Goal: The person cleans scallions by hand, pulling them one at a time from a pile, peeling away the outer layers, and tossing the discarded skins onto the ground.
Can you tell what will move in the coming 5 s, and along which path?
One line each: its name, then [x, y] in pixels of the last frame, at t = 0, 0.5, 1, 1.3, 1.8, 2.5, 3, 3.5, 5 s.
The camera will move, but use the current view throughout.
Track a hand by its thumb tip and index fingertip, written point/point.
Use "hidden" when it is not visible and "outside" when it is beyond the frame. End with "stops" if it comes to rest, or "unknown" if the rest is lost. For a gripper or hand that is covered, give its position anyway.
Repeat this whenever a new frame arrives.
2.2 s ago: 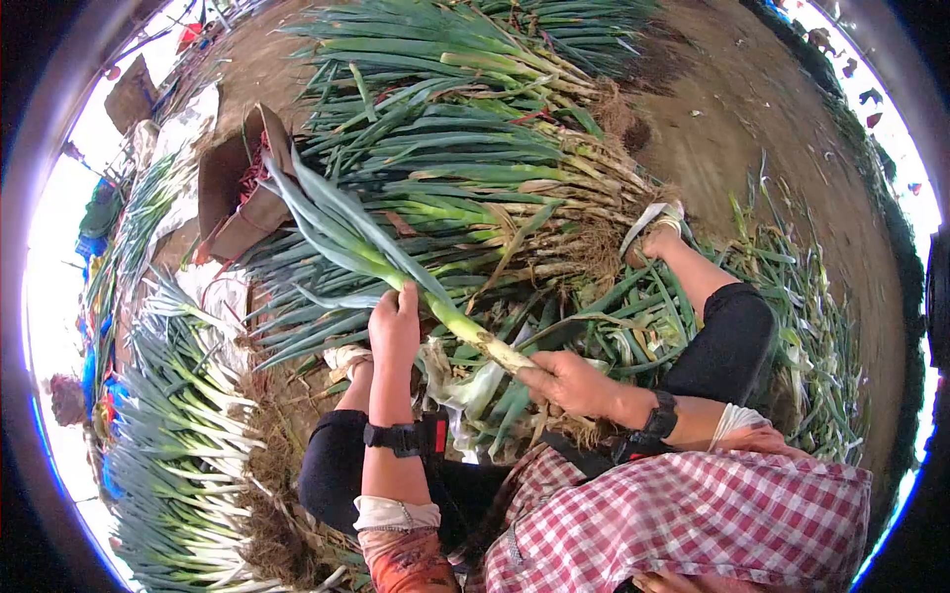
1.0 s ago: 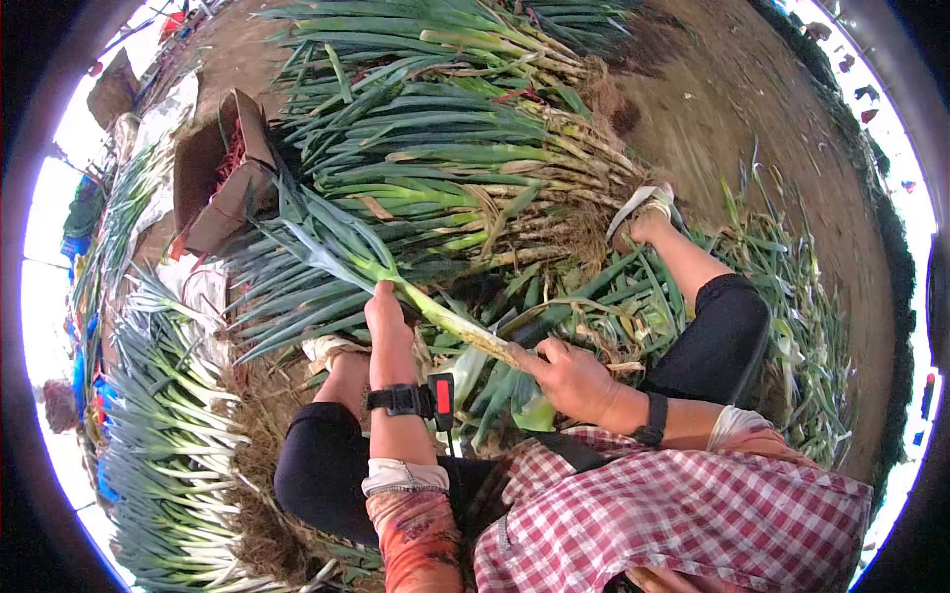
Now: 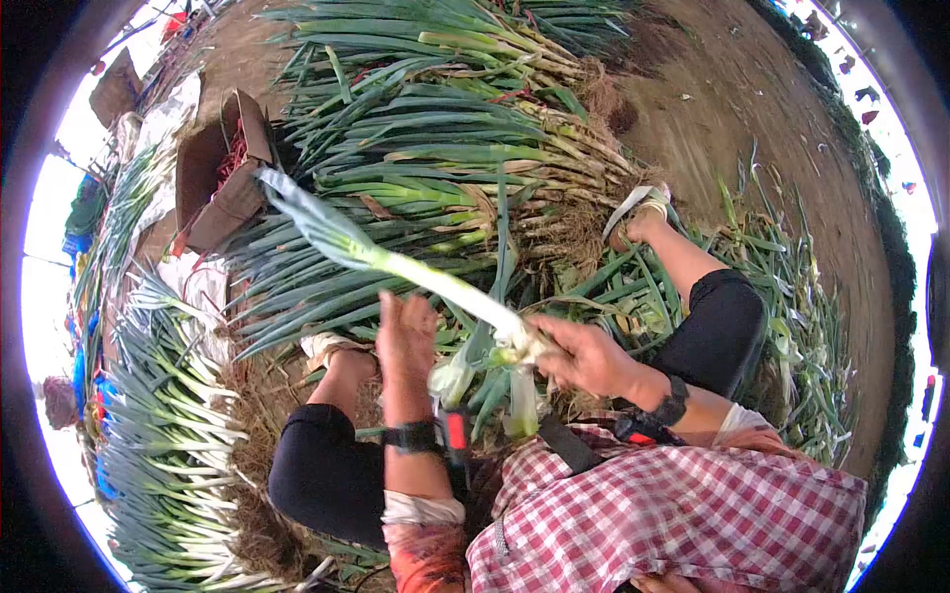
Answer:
long scallion: [413, 270] [275, 274] [274, 285] [248, 318] [245, 329] [261, 331] [225, 328] [113, 354] hidden
peeled scallion skin: hidden hidden hidden hidden [407, 369] [548, 382] [561, 320] [547, 344] hidden
left hand: [381, 300]/[404, 296] [303, 255]/[292, 256] [277, 259]/[277, 258] [176, 289]/[190, 301] [168, 295]/[184, 310] [208, 302]/[216, 316] [163, 306]/[175, 308] [78, 384]/[67, 357] [424, 319]/[424, 313]
right hand: [541, 361]/[528, 320] [412, 343]/[416, 300] [393, 308]/[394, 297] [499, 300]/[506, 300] [394, 381]/[411, 403] [629, 392]/[620, 402] [589, 335]/[596, 330] [565, 356]/[569, 348] [516, 290]/[518, 283]

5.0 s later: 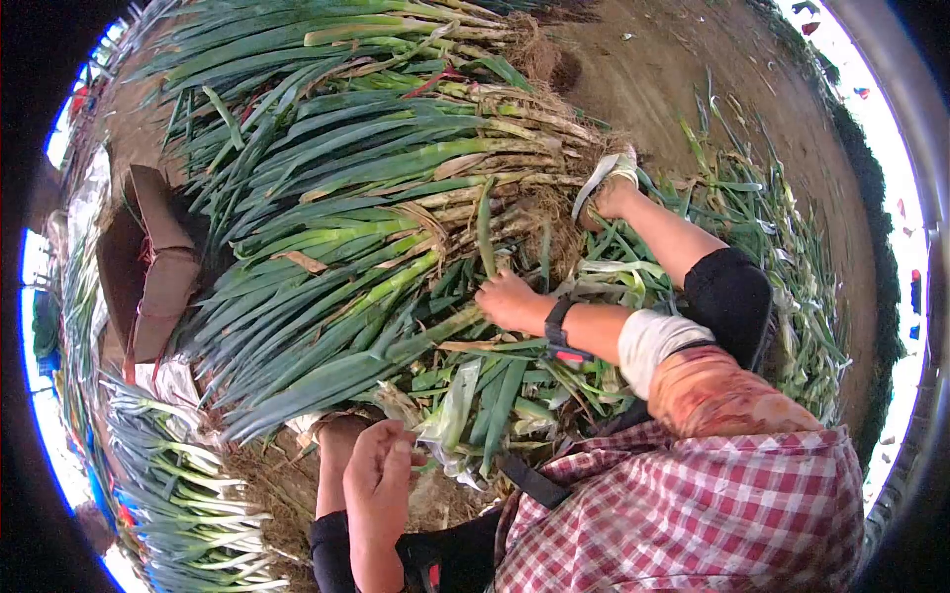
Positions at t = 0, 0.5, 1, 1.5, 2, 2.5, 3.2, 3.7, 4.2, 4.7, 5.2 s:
long scallion: [408, 348] [272, 415] [390, 302] [383, 359] [378, 364] [375, 349] [375, 328] [349, 366] [362, 372] [368, 357] [307, 365]
peeled scallion skin: hidden hidden hidden hidden hidden hidden [541, 426] [525, 475] [531, 469] [599, 473] [643, 384]
left hand: [401, 444]/[398, 428] [294, 415]/[309, 385] [468, 358]/[474, 353] [350, 346]/[373, 329] [403, 346]/[415, 335] [361, 345]/[371, 338] [558, 468]/[553, 459] [362, 369]/[387, 369] [348, 357]/[369, 352] [350, 346]/[372, 350] [274, 355]/[295, 356]
right hand: [487, 314]/[488, 306] [404, 446]/[411, 423] [507, 370]/[513, 377] [559, 410]/[536, 450] [554, 396]/[529, 434] [536, 408]/[527, 426] [523, 380]/[531, 381] [465, 402]/[470, 377] [503, 436]/[490, 438] [609, 483]/[601, 473] [643, 398]/[647, 388]

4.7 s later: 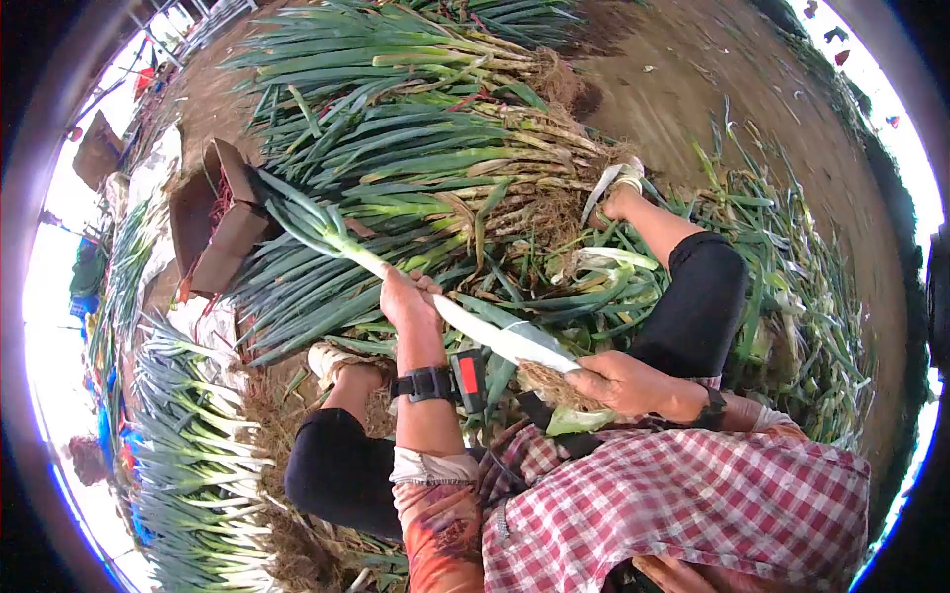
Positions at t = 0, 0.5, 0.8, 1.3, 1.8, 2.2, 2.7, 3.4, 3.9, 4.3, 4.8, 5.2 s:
long scallion: [393, 276] [345, 276] [305, 301] [154, 429] hidden hidden hidden hidden hidden hidden hidden hidden
long scallion: hidden hidden hidden hidden hidden [401, 205] [394, 272] [356, 270] [377, 196] [399, 213] [343, 199] [445, 225]
long scallion: hidden hidden hidden hidden hidden hidden [416, 325] [393, 313] stops
peeled scallion skin: [561, 368] [618, 321] [575, 350] [564, 375] hidden hidden hidden hidden hidden hidden hidden hidden
left hand: [382, 264]/[398, 271] [323, 262]/[339, 268] [331, 309]/[337, 313] [141, 450]/[144, 444] [266, 320]/[275, 309] [295, 304]/[310, 303] [370, 326]/[381, 327] [285, 219]/[288, 220] [383, 105]/[366, 121] [420, 104]/[384, 123] [322, 80]/[330, 101] [384, 216]/[403, 216]
right hand: [570, 378]/[569, 383] [619, 335]/[627, 334] [568, 339]/[573, 319] [545, 363]/[549, 348] [495, 307]/[504, 299] [501, 227]/[500, 219] [486, 319]/[496, 309] [518, 322]/[521, 305] [529, 304]/[524, 276] [497, 304]/[487, 276] [553, 316]/[554, 314] [538, 328]/[541, 309]

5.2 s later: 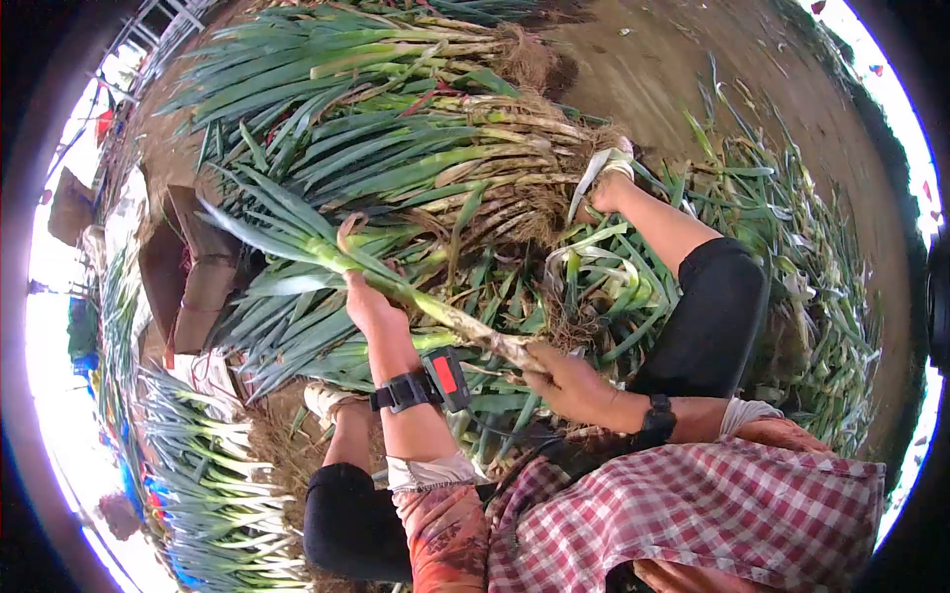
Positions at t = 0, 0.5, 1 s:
long scallion: [404, 292] [374, 293] [362, 307]
left hand: [343, 268]/[364, 261] [416, 305]/[426, 300] [431, 340]/[446, 338]
right hand: [527, 382]/[530, 352] [518, 368]/[508, 375] [513, 351]/[497, 378]

